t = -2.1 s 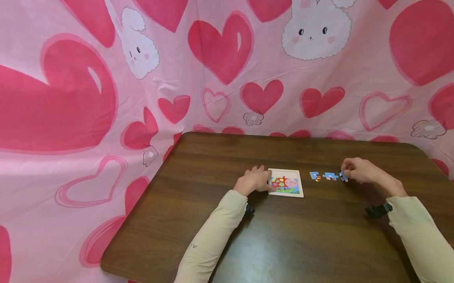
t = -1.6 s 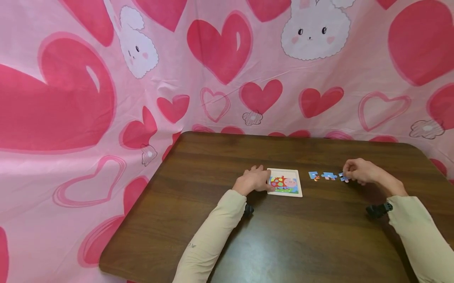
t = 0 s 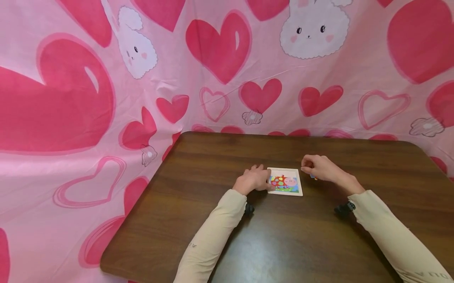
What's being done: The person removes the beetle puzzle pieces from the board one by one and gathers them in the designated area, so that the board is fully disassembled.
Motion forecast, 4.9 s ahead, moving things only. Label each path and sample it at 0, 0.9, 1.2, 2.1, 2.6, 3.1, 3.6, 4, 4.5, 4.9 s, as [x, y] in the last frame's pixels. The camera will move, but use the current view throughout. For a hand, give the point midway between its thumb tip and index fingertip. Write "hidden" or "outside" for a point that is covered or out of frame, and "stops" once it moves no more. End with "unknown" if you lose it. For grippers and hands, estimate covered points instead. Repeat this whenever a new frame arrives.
blue and red spotted puzzle piece: [275, 181] [275, 181] [275, 181] [274, 180] [274, 179] [276, 177] [292, 175] [304, 178] [314, 182] [317, 185]
right hand: [305, 170] [282, 178] [278, 181] [278, 180] [278, 182] [279, 181] [294, 177] [308, 180] [317, 184] [321, 187]

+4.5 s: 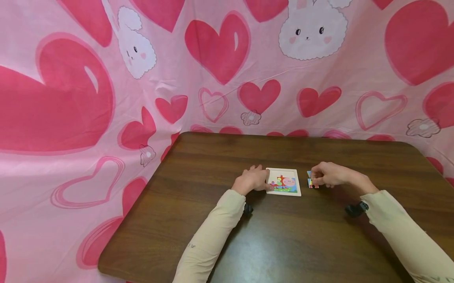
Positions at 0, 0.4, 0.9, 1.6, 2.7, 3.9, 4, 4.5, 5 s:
red spotted center puzzle piece: [282, 181] [282, 181] [282, 181] [282, 181] [282, 181] [281, 179] [281, 179] [288, 177] [307, 178]
right hand: [316, 184] [319, 187] [320, 186] [300, 180] [285, 182] [284, 180] [284, 179] [291, 178] [310, 177]

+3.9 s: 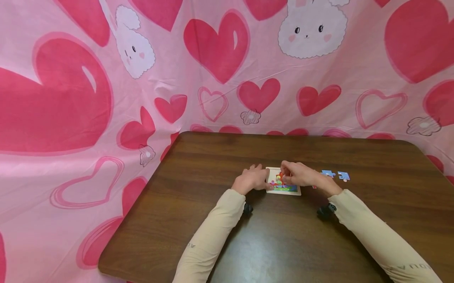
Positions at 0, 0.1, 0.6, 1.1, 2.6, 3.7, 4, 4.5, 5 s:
red spotted center puzzle piece: [281, 178] [281, 178] [288, 177] [307, 177] [331, 185] stops
right hand: [284, 179] [284, 178] [291, 177] [309, 176] [334, 184] [303, 178] [298, 179] [295, 182] [294, 181]

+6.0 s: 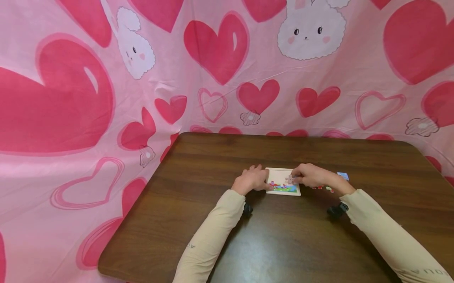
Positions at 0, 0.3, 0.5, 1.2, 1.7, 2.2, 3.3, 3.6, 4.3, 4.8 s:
pink beetle face puzzle piece: [290, 180] [297, 176] [304, 176] [323, 178] [338, 182] [346, 188] stops
right hand: [294, 183] [300, 180] [307, 180] [327, 181] [340, 184] [349, 189] [347, 189] [341, 184] [313, 179] [297, 181]

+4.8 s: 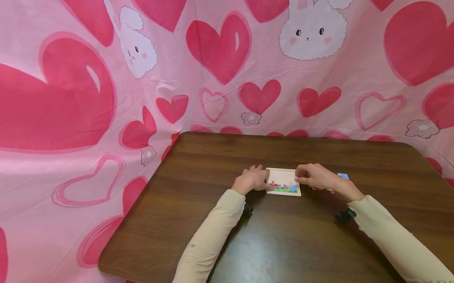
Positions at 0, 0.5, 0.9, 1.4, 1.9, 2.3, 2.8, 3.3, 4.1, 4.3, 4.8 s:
pink and green corner puzzle piece: [274, 186] [274, 186] [274, 186] [274, 186] [274, 186] [275, 185] [277, 184] [291, 182] [315, 193] [317, 195] [321, 197]
right hand: [298, 181] [284, 185] [279, 187] [279, 187] [279, 187] [279, 186] [282, 183] [294, 181] [317, 192] [319, 195] [321, 195]

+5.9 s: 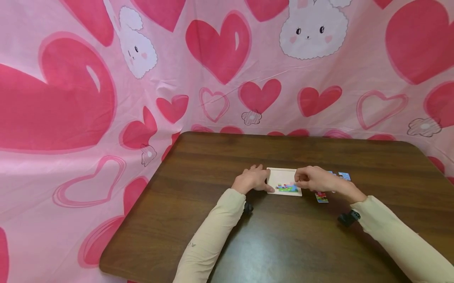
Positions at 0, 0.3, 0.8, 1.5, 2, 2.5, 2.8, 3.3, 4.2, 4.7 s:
green and blue edge puzzle piece: [283, 189] [283, 189] [283, 189] [282, 188] [283, 188] [284, 188] [289, 186] [304, 185] [333, 195] [338, 197]
right hand: [298, 187] [294, 187] [288, 189] [287, 189] [287, 188] [288, 188] [295, 187] [311, 186] [336, 193] [340, 197]

